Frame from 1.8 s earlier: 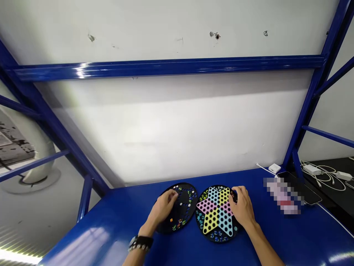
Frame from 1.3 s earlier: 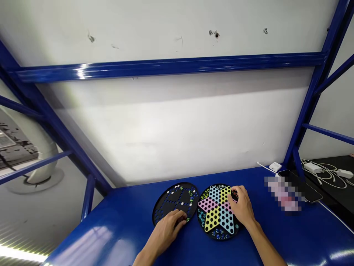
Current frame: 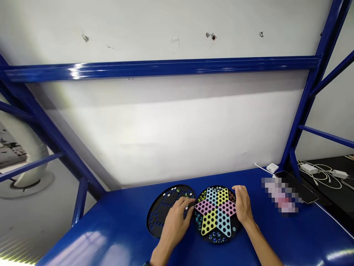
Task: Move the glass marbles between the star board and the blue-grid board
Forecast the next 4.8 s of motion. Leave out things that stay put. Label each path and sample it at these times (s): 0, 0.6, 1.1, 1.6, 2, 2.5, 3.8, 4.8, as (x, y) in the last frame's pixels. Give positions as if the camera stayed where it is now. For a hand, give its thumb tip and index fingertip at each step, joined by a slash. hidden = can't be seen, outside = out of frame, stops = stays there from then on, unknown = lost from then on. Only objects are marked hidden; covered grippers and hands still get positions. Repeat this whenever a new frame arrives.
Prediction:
left hand: (193, 207)/(196, 202) (180, 223)/(183, 223) (217, 218)/(218, 217) (193, 202)/(195, 194) (191, 195)/(190, 192) (189, 195)/(189, 192) (223, 206)/(223, 206) (178, 187)/(177, 188)

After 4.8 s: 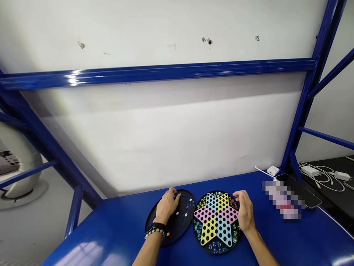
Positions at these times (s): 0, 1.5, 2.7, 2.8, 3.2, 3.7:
left hand: (177, 194)/(176, 194) (188, 213)/(195, 209) (191, 227)/(195, 216) (169, 229)/(170, 223) (166, 228)/(167, 232) (231, 228)/(235, 229)

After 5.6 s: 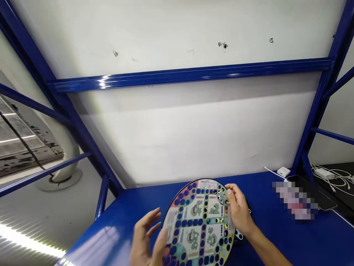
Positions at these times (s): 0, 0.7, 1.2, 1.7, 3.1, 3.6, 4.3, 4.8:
round blue-grid board with black underside: (199, 225) (227, 216) (227, 216) (227, 216) (228, 216) (228, 215) (176, 183) (191, 196)
left hand: (158, 228)/(154, 214) (206, 197)/(208, 197) (208, 200)/(207, 199) (207, 201)/(208, 200) (211, 204)/(208, 202) (211, 198)/(209, 199) (171, 192)/(166, 193) (199, 203)/(199, 208)
right hand: (229, 189)/(222, 191) (236, 190)/(234, 190) (238, 194)/(237, 192) (238, 195)/(239, 195) (235, 200)/(244, 198) (241, 184)/(246, 195) (247, 180)/(244, 192) (244, 182)/(243, 193)

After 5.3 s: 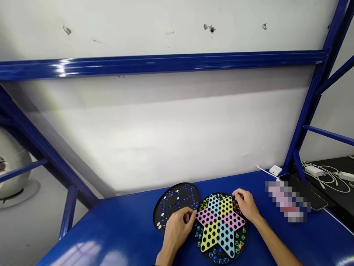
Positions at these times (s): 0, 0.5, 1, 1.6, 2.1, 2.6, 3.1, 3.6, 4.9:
bunch of red glass marbles: (236, 207) (238, 204) (238, 205) hidden hidden hidden (247, 189) (222, 204) (183, 210)
left hand: (195, 210)/(191, 221) (197, 209)/(192, 223) (192, 207)/(192, 219) (189, 205)/(192, 217) (188, 206)/(192, 217) (188, 206)/(192, 217) (188, 205)/(193, 217) (220, 217)/(221, 204) (186, 205)/(186, 203)
right hand: (235, 192)/(233, 197) (238, 209)/(237, 208) (237, 208)/(236, 209) (237, 207)/(236, 209) (235, 207)/(238, 208) (237, 207)/(239, 211) (246, 182)/(243, 182) (224, 190)/(218, 196) (242, 207)/(239, 203)

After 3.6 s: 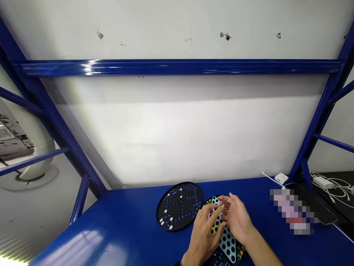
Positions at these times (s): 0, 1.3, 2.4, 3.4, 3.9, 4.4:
bunch of red glass marbles: (226, 208) (186, 209) (194, 210) stops
left hand: (223, 220)/(224, 207) (189, 205)/(189, 203) (191, 204)/(192, 207) (196, 206)/(198, 209) (217, 224)/(223, 216) (186, 211)/(187, 206)
right hand: (228, 193)/(222, 199) (245, 213)/(241, 209) (241, 214)/(241, 215) (237, 204)/(238, 210) (209, 223)/(214, 231) (233, 204)/(231, 205)

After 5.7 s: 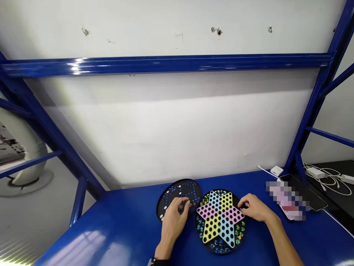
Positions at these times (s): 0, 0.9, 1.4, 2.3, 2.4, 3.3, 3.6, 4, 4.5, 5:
left hand: (188, 201)/(189, 202) (217, 215)/(222, 212) (216, 216)/(217, 217) (181, 200)/(183, 199) (196, 201)/(200, 199) (207, 197)/(208, 196) (203, 198)/(207, 198) (199, 199)/(202, 197) (203, 202)/(204, 201) (203, 198)/(203, 199)
right hand: (242, 210)/(239, 208) (221, 193)/(214, 206) (214, 202)/(203, 211) (234, 186)/(231, 188) (236, 185)/(234, 188) (232, 187)/(231, 191) stops

